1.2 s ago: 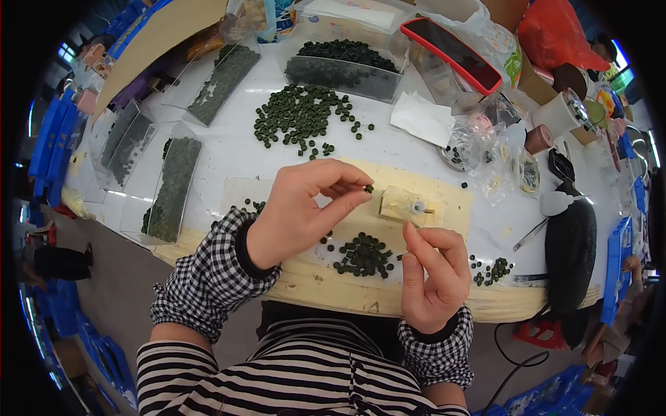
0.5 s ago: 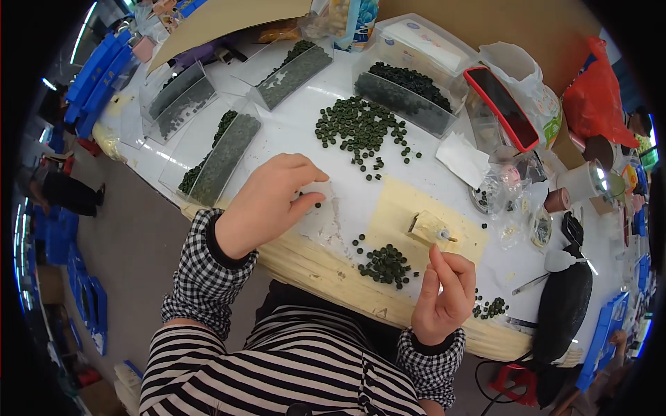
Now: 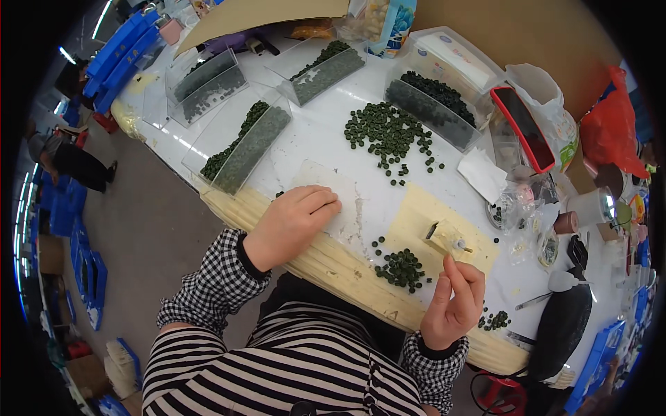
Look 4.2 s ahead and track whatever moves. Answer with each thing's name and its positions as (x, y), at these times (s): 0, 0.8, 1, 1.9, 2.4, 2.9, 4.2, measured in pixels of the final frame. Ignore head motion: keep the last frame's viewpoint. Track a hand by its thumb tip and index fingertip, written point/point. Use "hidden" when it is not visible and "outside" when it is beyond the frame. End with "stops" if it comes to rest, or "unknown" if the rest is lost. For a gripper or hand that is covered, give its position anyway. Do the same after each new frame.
handful of dark green beads: hidden hidden hidden hidden (278, 141) (326, 189) (320, 195)
left hand: (321, 218)/(336, 204) (238, 169)/(255, 135) (239, 167)/(252, 138) (247, 137)/(240, 132) (292, 143)/(281, 141) (328, 205)/(322, 196) (310, 196)/(303, 194)

